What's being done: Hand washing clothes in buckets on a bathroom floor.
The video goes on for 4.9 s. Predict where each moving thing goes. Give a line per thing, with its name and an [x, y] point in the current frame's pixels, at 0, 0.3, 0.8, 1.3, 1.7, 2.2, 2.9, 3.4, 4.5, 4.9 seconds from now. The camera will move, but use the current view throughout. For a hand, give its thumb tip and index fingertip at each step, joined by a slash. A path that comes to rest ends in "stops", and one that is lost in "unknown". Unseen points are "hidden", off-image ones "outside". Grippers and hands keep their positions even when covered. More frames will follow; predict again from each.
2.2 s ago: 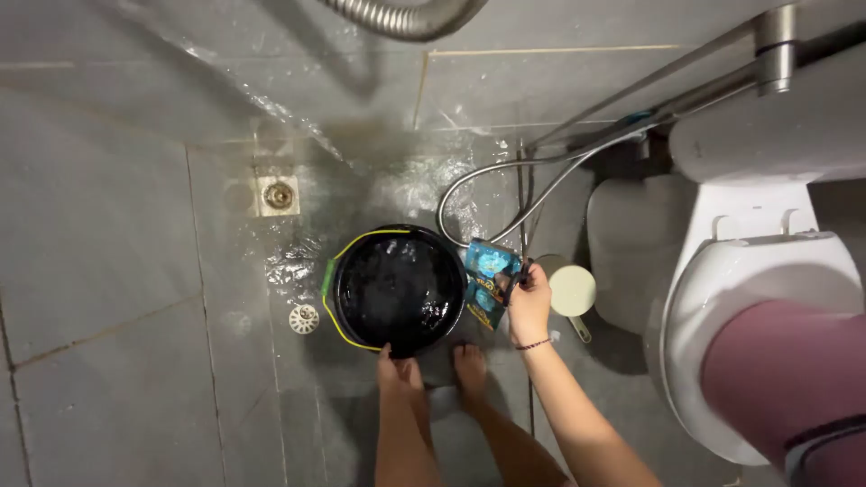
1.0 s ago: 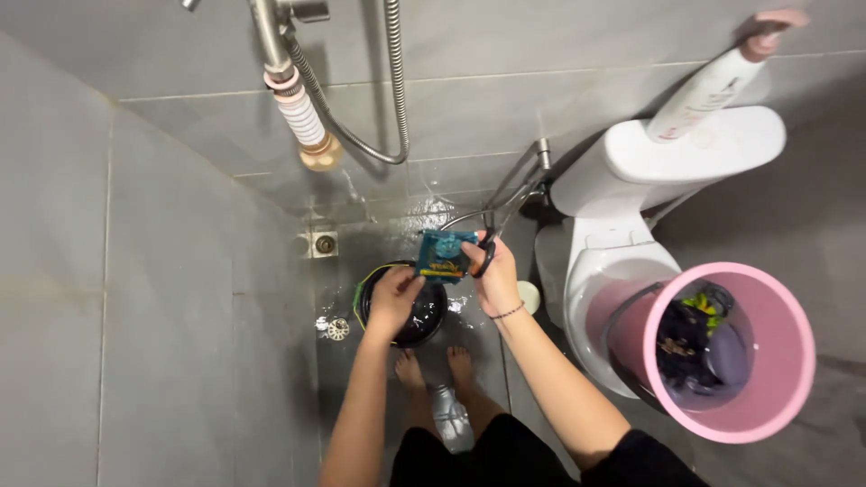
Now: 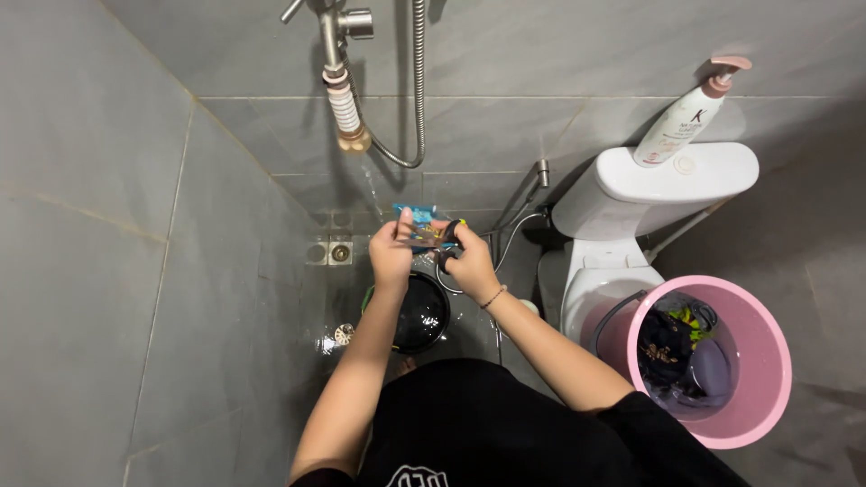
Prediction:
blue detergent sachet: [424, 227] [439, 249] [419, 251] [433, 245] [421, 246] [407, 249] [415, 246] [405, 246] [422, 252] [401, 250]
black-handled scissors: [444, 241] [464, 210] [447, 249] [461, 223] [455, 223] [436, 232] [415, 252] [415, 230] [463, 208] [470, 232]
left hand: [405, 212]/[415, 230] [417, 238]/[400, 216] [398, 237]/[418, 240] [418, 239]/[404, 215] [413, 236]/[414, 228] [402, 237]/[408, 235] [406, 236]/[409, 239] [399, 233]/[403, 234] [416, 250]/[420, 244] [391, 241]/[398, 237]
right hand: [430, 254]/[434, 228] [446, 228]/[460, 225] [435, 262]/[434, 242] [443, 238]/[454, 232] [436, 233]/[444, 226] [453, 250]/[462, 233] [428, 276]/[442, 260] [431, 260]/[443, 236] [446, 233]/[460, 224] [467, 262]/[483, 248]

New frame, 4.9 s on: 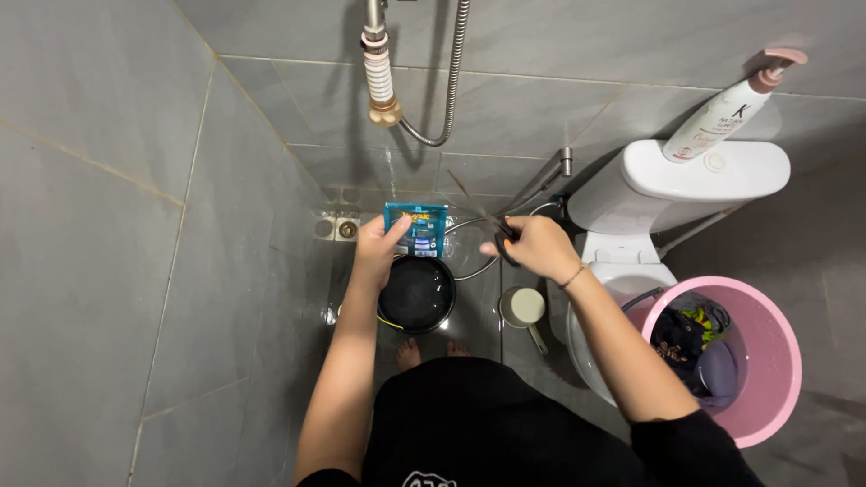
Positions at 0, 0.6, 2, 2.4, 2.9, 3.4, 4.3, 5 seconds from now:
blue detergent sachet: [415, 230] [429, 235] [435, 232] [434, 229] [431, 230] [433, 231] [434, 233] [413, 225]
black-handled scissors: [489, 218] [481, 240] [481, 232] [474, 227] [464, 223] [456, 219] [443, 228] [471, 219]
left hand: [406, 220]/[413, 217] [421, 223]/[427, 223] [425, 225]/[432, 223] [425, 222]/[432, 220] [422, 223]/[431, 220] [423, 225]/[431, 220] [427, 233]/[433, 234] [404, 227]/[408, 224]
right hand: [483, 248]/[500, 235] [486, 276]/[524, 257] [486, 269]/[526, 246] [478, 264]/[519, 242] [473, 259]/[508, 235] [468, 255]/[501, 226] [453, 257]/[482, 231] [487, 250]/[494, 216]

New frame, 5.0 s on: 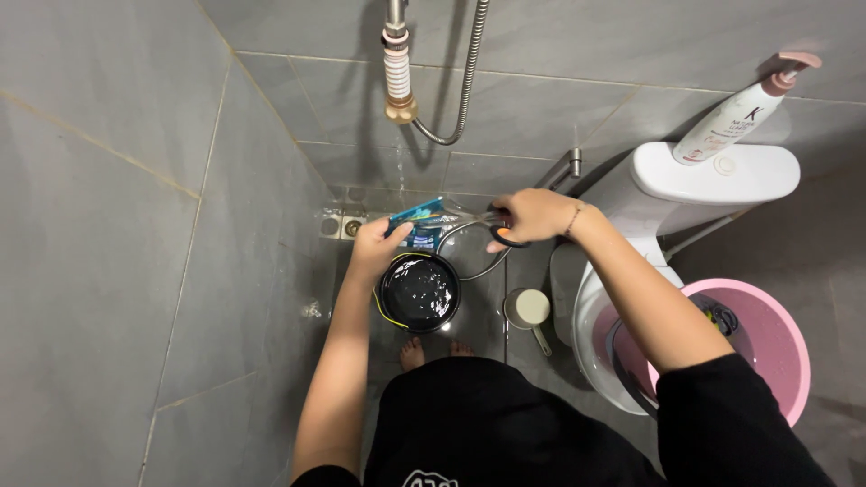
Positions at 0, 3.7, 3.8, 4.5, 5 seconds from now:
blue detergent sachet: [418, 225] [438, 237] [440, 238] [443, 265] [429, 254]
left hand: [410, 226]/[413, 224] [433, 245]/[431, 242] [435, 248]/[433, 249] [440, 280]/[438, 269] [418, 260]/[419, 256]

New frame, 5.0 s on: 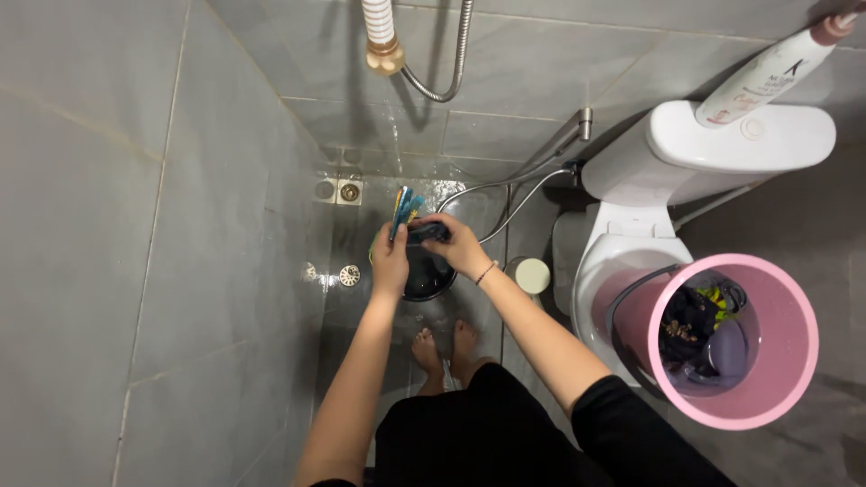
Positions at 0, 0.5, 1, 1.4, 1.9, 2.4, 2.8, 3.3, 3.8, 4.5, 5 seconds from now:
blue detergent sachet: [414, 221] [419, 218] [421, 222] [421, 226] [400, 233] [407, 257] [410, 254] [410, 259] [414, 264] [421, 274] [419, 273]
left hand: [402, 227]/[404, 222] [410, 225]/[417, 212] [411, 228]/[421, 217] [410, 232]/[414, 218] [385, 234]/[392, 228] [392, 251]/[392, 252] [400, 253]/[398, 253] [404, 262]/[402, 259] [403, 264]/[401, 261] [410, 270]/[409, 264] [406, 269]/[403, 269]
right hand: [424, 246]/[422, 222] [435, 240]/[429, 219] [456, 222]/[435, 215] [446, 218]/[431, 216] [420, 225]/[411, 224] [421, 249]/[413, 252] [410, 258]/[411, 260] [411, 275]/[411, 274] [418, 271]/[419, 280] [427, 259]/[432, 263] [415, 277]/[418, 275]

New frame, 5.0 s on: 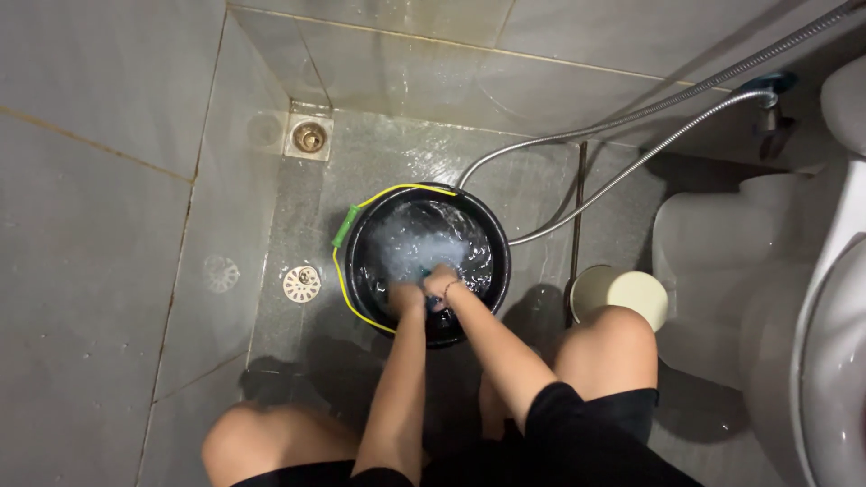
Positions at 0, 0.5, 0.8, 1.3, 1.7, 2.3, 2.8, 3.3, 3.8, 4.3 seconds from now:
blue detergent sachet: [429, 284] [429, 279] [428, 276] [428, 271] [430, 260] [432, 271] [435, 275] [428, 264] [419, 264] [432, 257]
left hand: [410, 276]/[405, 275] [427, 271]/[428, 274] [413, 272]/[405, 276] [414, 269]/[406, 256] [429, 268]/[428, 276] [433, 276]/[430, 280] [424, 265]/[418, 266] [429, 268]/[428, 271] [417, 258]/[412, 258] [419, 263]/[414, 255]
right hand: [423, 291]/[427, 287] [456, 264]/[458, 268] [431, 275]/[435, 276] [430, 282]/[430, 284] [432, 270]/[428, 264] [433, 271]/[443, 273] [430, 275]/[432, 264] [433, 271]/[442, 271] [421, 270]/[435, 260] [438, 251]/[438, 251]

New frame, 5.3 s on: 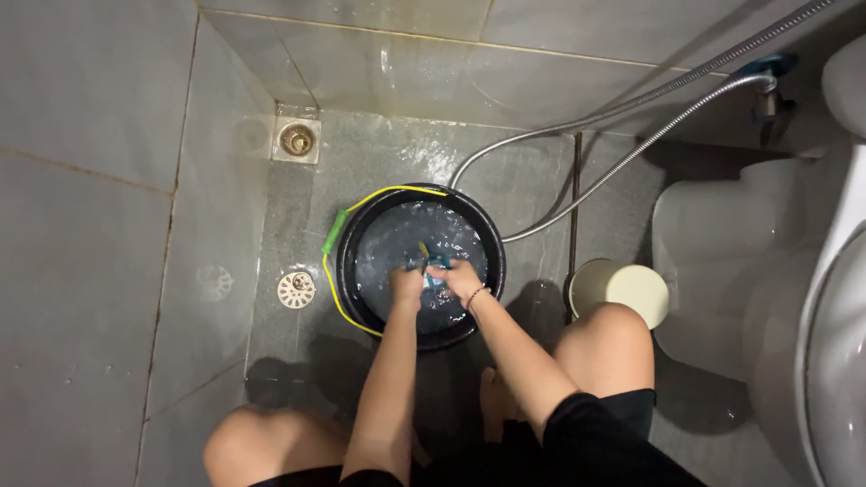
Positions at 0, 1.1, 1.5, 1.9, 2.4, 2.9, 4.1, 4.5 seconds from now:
blue detergent sachet: [432, 266] [435, 271] [430, 261] [425, 261] [431, 272] [429, 267] [580, 311] outside
left hand: [420, 260]/[418, 261] [433, 260]/[432, 268] [420, 263]/[411, 275] [414, 268]/[412, 268] [418, 277]/[414, 272] [414, 263]/[411, 255] [495, 243]/[483, 246] [547, 257]/[535, 255]
right hand: [427, 267]/[428, 267] [458, 240]/[452, 253] [448, 241]/[448, 250] [434, 263]/[434, 256] [442, 250]/[445, 266] [435, 247]/[438, 260] [590, 323]/[592, 311] outside

